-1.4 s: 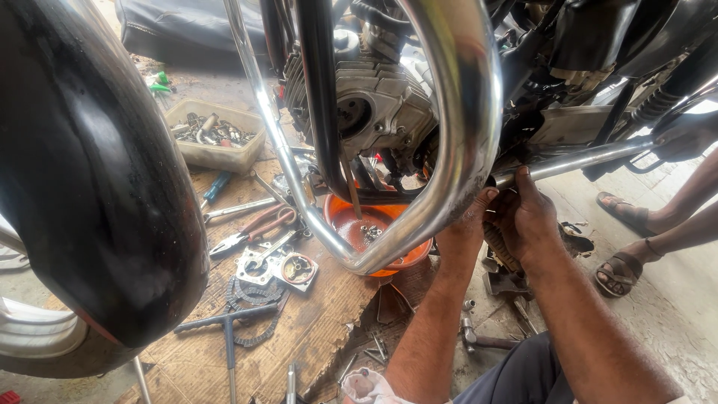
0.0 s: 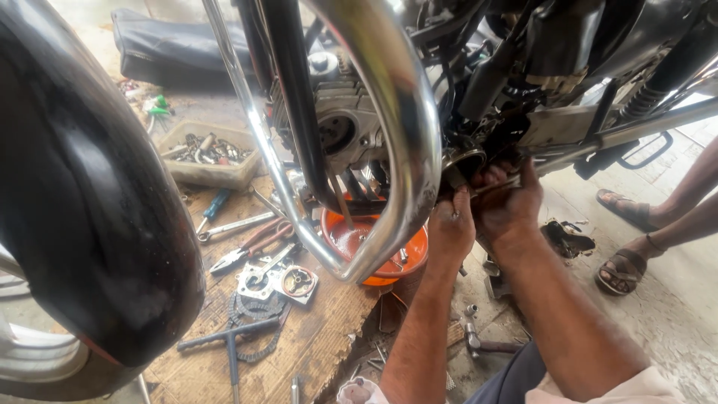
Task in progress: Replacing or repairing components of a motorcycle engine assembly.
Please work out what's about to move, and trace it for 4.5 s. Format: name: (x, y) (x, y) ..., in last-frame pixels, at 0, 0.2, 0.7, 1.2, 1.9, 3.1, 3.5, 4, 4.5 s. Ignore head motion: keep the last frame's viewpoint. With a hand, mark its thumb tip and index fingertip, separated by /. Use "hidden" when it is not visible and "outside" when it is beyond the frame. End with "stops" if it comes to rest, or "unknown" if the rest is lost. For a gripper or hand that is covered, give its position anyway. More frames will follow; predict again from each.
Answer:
long steel socket wrench: (538, 169) (568, 157) (652, 158) (549, 105) (557, 88) (555, 83) (551, 88) (514, 147) (486, 188)
left hand: (465, 190)/(467, 208) (473, 196)/(478, 206) (559, 249)/(556, 254) (489, 208)/(486, 210) (493, 212)/(485, 195) (483, 201)/(478, 188) (484, 202)/(477, 194) (488, 202)/(480, 202) (489, 204)/(482, 212)
right hand: (529, 156)/(511, 169) (522, 150)/(520, 174) (639, 186)/(597, 201) (520, 156)/(498, 166) (504, 167)/(493, 156) (505, 154)/(492, 150) (504, 154)/(493, 151) (504, 157)/(504, 143) (537, 218)/(541, 199)

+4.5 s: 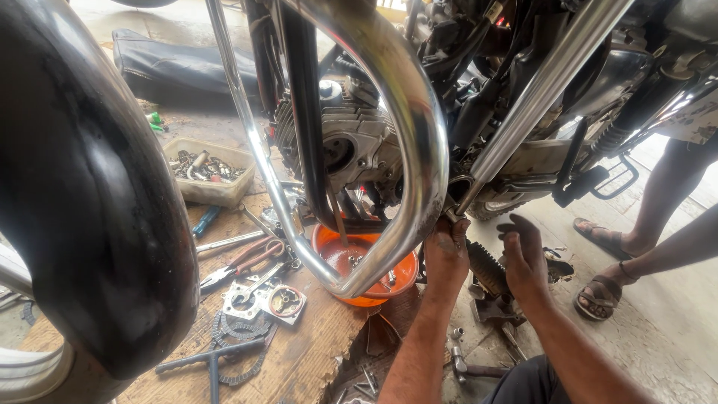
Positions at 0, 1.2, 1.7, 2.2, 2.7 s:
right hand: (511, 233)/(514, 215) (503, 245)/(504, 234) stops

